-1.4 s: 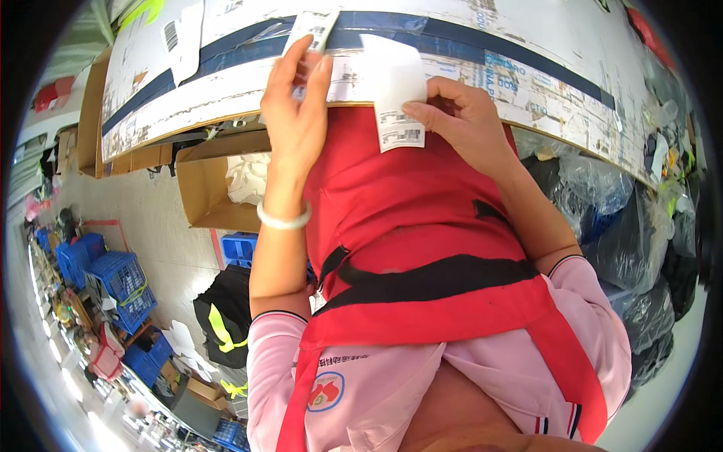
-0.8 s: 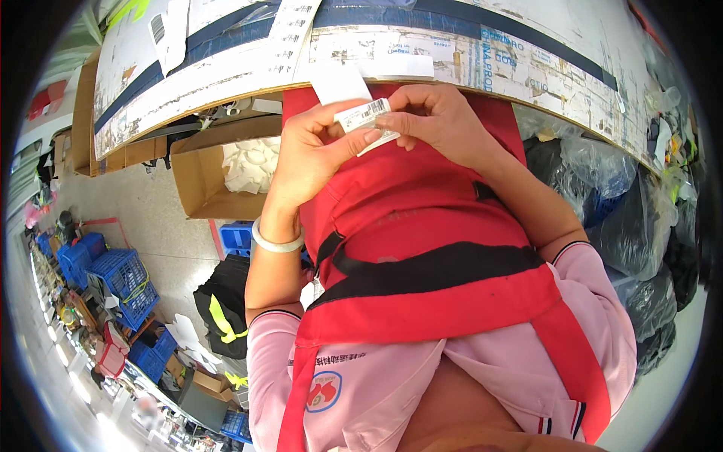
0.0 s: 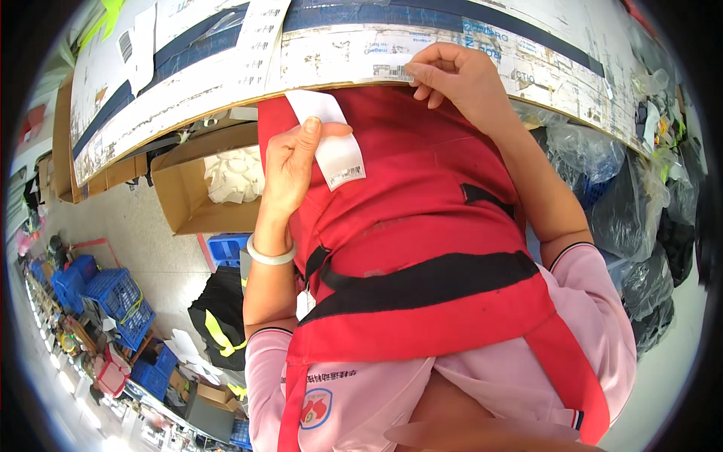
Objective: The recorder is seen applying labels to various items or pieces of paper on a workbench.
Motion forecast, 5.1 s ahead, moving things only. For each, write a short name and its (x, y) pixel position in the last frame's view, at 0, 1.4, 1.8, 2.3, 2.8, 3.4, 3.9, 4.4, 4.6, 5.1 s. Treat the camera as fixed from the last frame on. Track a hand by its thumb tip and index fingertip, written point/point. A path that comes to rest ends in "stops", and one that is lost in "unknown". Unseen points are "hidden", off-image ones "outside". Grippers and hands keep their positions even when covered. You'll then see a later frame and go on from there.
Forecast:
short white label backing strip: (330, 136) (341, 139) (344, 141) (344, 142) (341, 136) (352, 149) (357, 155) (350, 138) (340, 132) (338, 134)
small barcode label: (392, 71) (376, 66) (375, 65) (374, 64) (372, 90) (379, 129) outside hidden hidden hidden
small barcode label: (346, 176) (356, 176) (358, 176) (358, 176) (359, 171) (363, 195) (375, 178) (374, 159) (360, 142) (368, 120)
left hand: (314, 119)/(343, 134) (344, 131)/(353, 130) (345, 133)/(354, 132) (346, 133)/(354, 132) (338, 122)/(352, 126) (355, 143)/(358, 146) (360, 159)/(360, 138) (354, 139)/(355, 124) (355, 148)/(359, 134) (338, 145)/(357, 151)
right hand: (414, 68)/(410, 71) (388, 56)/(393, 63) (388, 56)/(392, 63) (388, 56)/(393, 63) (389, 78)/(392, 87) (401, 112)/(395, 108) outside (395, 135)/(397, 134) (381, 139)/(379, 144) (388, 107)/(386, 108)

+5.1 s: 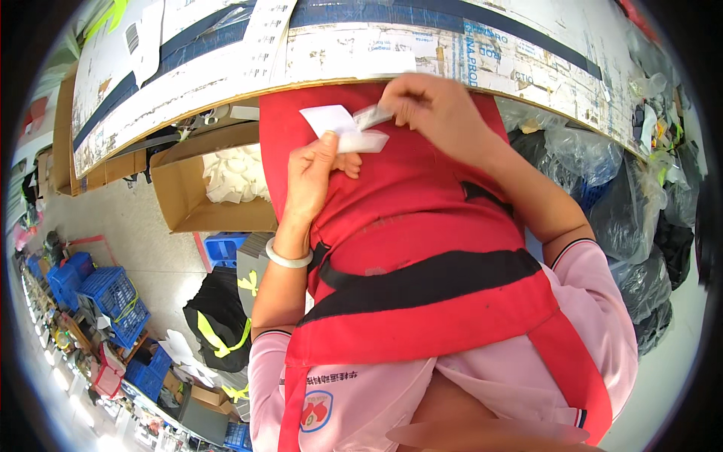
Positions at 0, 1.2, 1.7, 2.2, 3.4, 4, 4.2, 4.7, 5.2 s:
long strip of barcode labels: (265, 41) (265, 41) (265, 41) (265, 41) (265, 41) (272, 21) (273, 20) (275, 35) (273, 34)
small barcode label: (372, 115) hidden (378, 65) (385, 59) hidden hidden hidden hidden hidden
left hand: (341, 140)/(360, 146) (334, 131)/(345, 134) (334, 131)/(345, 134) (333, 130)/(346, 132) (221, 162)/(220, 163) (258, 131)/(262, 126) (242, 110)/(240, 101) (272, 69)/(252, 56) unknown

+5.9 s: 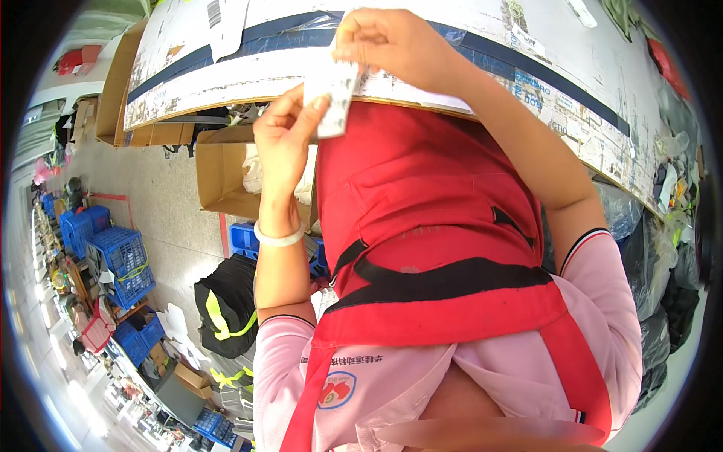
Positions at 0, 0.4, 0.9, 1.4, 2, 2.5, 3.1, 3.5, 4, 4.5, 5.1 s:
short strip of barcode labels: (330, 93) (376, 160) (386, 169) (394, 177) (428, 165) (425, 165) (417, 166) (417, 169) (419, 171) stops
small barcode label: hidden (373, 131) (387, 142) (397, 152) (422, 130) (421, 132) (442, 93) (438, 93) (438, 93) (437, 93) hidden
small barcode label: hidden hidden hidden hidden (431, 188) (428, 191) (417, 191) (417, 193) (418, 195) stops
left hand: (326, 100)/(321, 83) (383, 136)/(387, 132) (397, 149)/(401, 145) (408, 158)/(408, 146) (416, 152)/(420, 147) (412, 155)/(416, 151) (403, 153)/(408, 151) (405, 155)/(410, 153) (407, 157)/(412, 156) stops
right hand: (341, 56)/(346, 58) (392, 123)/(390, 129) (416, 140)/(411, 146) (418, 156)/(409, 162) (448, 112)/(446, 115) (439, 122)/(434, 128) (452, 86)/(453, 93) (453, 85)/(454, 94) (453, 87)/(455, 95) (451, 86)/(454, 95) (531, 42)/(532, 47)

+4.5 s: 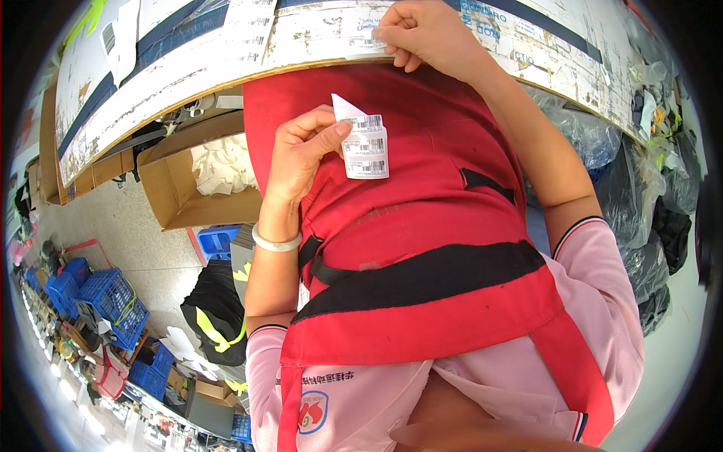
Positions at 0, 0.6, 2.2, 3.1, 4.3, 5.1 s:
short strip of barcode labels: (361, 140) (363, 143) (347, 133) hidden (346, 135) (350, 129)
small barcode label: (364, 123) (364, 124) (368, 38) (366, 43) hidden hidden
small barcode label: (365, 146) (368, 147) (349, 139) hidden (351, 142) (355, 132)
small barcode label: (367, 168) (372, 170) (354, 160) hidden (359, 163) (364, 155)
left hand: (344, 127)/(351, 124) (344, 130)/(352, 129) (319, 97)/(336, 105) unknown
right hand: (381, 30)/(387, 40) outside (379, 29)/(385, 35) (381, 30)/(388, 40) outside (474, 46)/(461, 35)

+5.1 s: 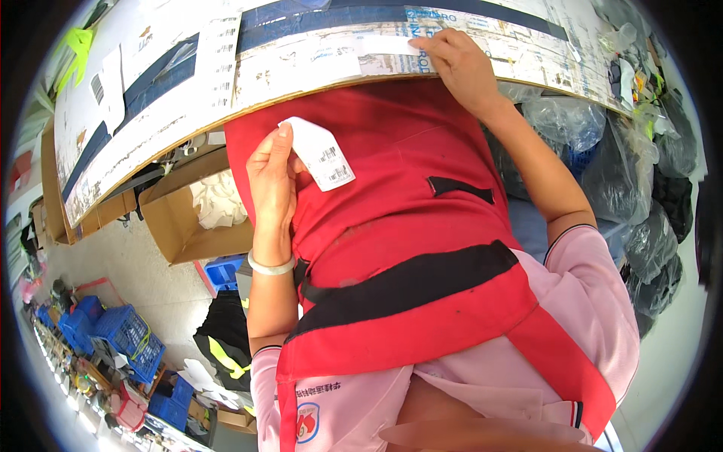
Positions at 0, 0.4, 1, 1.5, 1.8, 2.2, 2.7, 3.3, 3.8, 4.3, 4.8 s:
short strip of barcode labels: (320, 154) (318, 152) (334, 161) stops
small barcode label: (324, 156) (325, 155) (331, 160) (347, 99) (362, 19) (359, 23) (396, 21) (388, 42) (384, 46) stops
left hand: (282, 127)/(300, 127) (284, 130)/(285, 110) (346, 167)/(345, 152) (316, 141)/(340, 145) (316, 137)/(338, 144) stops
right hand: (429, 51)/(414, 43) (344, 156)/(344, 161) (344, 145)/(346, 144) (377, 97)/(377, 92) (384, 24)/(385, 18) (380, 29)/(383, 26) (420, 27)/(422, 24) (408, 38)/(408, 45) (403, 40)/(403, 47) stops

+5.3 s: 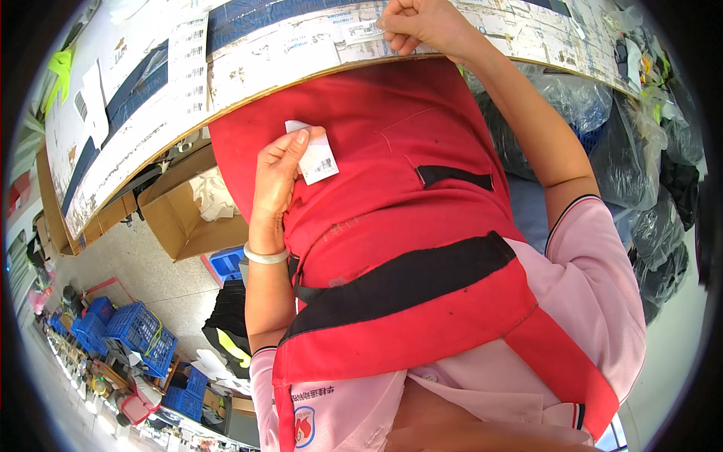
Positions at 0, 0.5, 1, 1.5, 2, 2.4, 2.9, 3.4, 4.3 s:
short strip of barcode labels: (314, 154) (314, 151) (314, 140) (299, 128) (298, 132) (300, 139) stops
small barcode label: (320, 167) (321, 163) (329, 149) (320, 136) (319, 144) (304, 58) (301, 59) (300, 60) hidden
left hand: (303, 134)/(320, 132) (301, 132)/(319, 129) (317, 140)/(318, 119) (309, 132)/(311, 116) (325, 152)/(325, 136) (279, 137)/(317, 141) (273, 133)/(315, 133) (277, 133)/(315, 133) (301, 146)/(311, 134)
right hand: (381, 20)/(386, 28) (380, 21)/(379, 26) outside (332, 132)/(338, 137) (328, 131)/(329, 128) (319, 47)/(321, 48) (313, 43)/(319, 48) (311, 44)/(318, 51) outside

